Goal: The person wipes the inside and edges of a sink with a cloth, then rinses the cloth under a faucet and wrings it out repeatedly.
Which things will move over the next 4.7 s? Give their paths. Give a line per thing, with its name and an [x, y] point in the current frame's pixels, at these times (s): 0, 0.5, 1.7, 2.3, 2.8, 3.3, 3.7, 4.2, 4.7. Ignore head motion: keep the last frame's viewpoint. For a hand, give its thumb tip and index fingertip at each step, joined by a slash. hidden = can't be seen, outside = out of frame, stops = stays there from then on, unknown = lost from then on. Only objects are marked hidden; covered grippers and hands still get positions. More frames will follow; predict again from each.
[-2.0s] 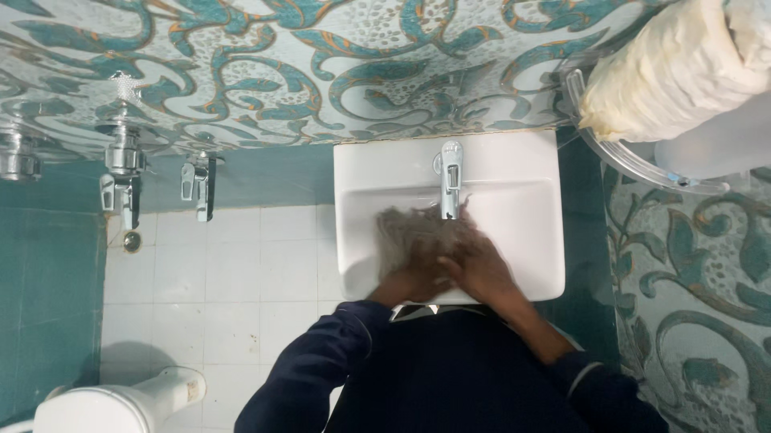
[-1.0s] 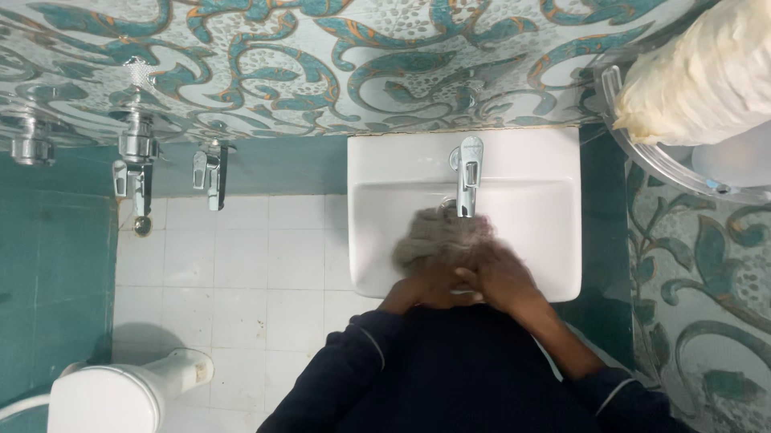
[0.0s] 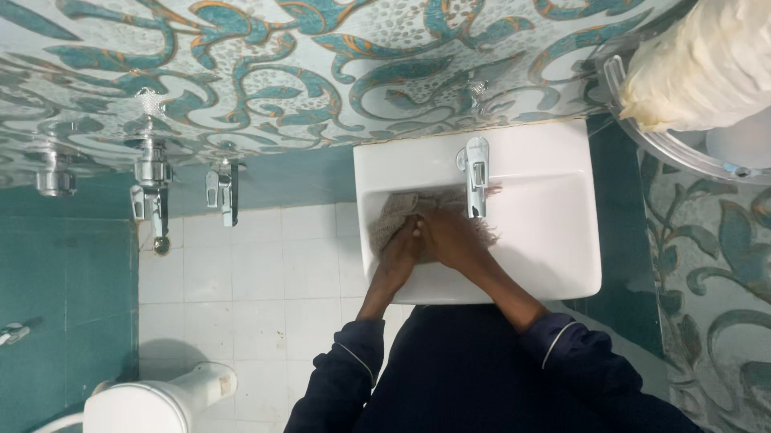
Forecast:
beige fringed cloth: [422, 213] [439, 217] [483, 225] [420, 210] [513, 214] [464, 217] [475, 215] [496, 214] [486, 218]
left hand: [420, 239]/[419, 224] [437, 231]/[445, 221] [468, 221]/[453, 222] [414, 217]/[411, 220] [488, 223]/[479, 220] [450, 223]/[445, 229] [471, 237]/[459, 241] [465, 229]/[459, 231] [481, 220]/[480, 230]
right hand: [421, 228]/[425, 223] [445, 205]/[460, 212] [472, 220]/[472, 226] [422, 216]/[426, 224] [494, 223]/[493, 220] [452, 215]/[450, 223] [467, 219]/[463, 224] [457, 217]/[459, 223] [484, 211]/[480, 218]

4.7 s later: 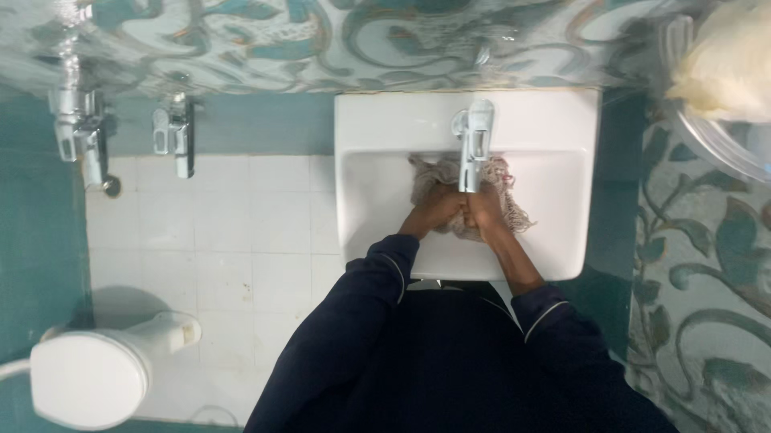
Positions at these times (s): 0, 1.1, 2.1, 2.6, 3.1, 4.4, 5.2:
beige fringed cloth: [467, 192] [516, 181] [521, 179] [397, 175] [510, 183] [473, 187] [531, 206]
left hand: [462, 195]/[460, 206] [488, 194]/[483, 204] [500, 180]/[492, 182] [380, 189]/[375, 185] [499, 216]/[497, 194] [439, 215]/[434, 214] [507, 251]/[495, 243]
right hand: [465, 185]/[461, 193] [497, 186]/[488, 194] [510, 187]/[501, 201] [378, 172]/[385, 179] [503, 197]/[504, 209] [445, 207]/[446, 209] [511, 228]/[529, 239]

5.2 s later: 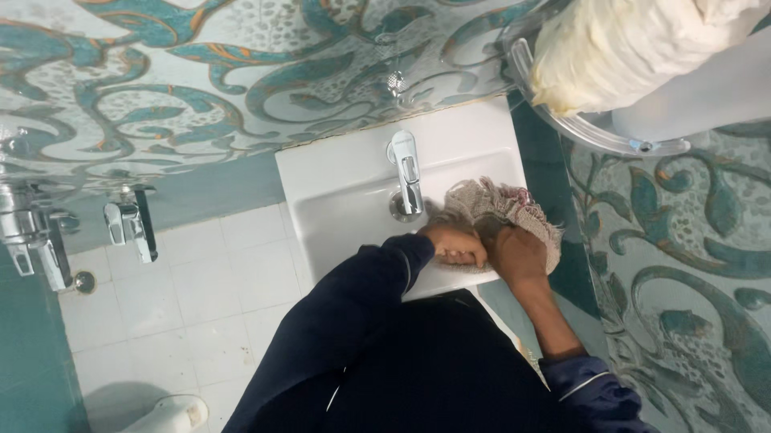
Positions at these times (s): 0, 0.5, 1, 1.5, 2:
beige fringed cloth: [494, 218] [366, 238] [430, 220] [407, 220] [401, 228]
left hand: [481, 264]/[467, 260] [377, 291]/[370, 300] [426, 252]/[410, 254] [410, 249]/[393, 256] [403, 255]/[399, 268]
right hand: [481, 241]/[500, 248] [365, 260]/[368, 257] [437, 237]/[450, 227] [420, 233]/[437, 219] [418, 241]/[437, 231]

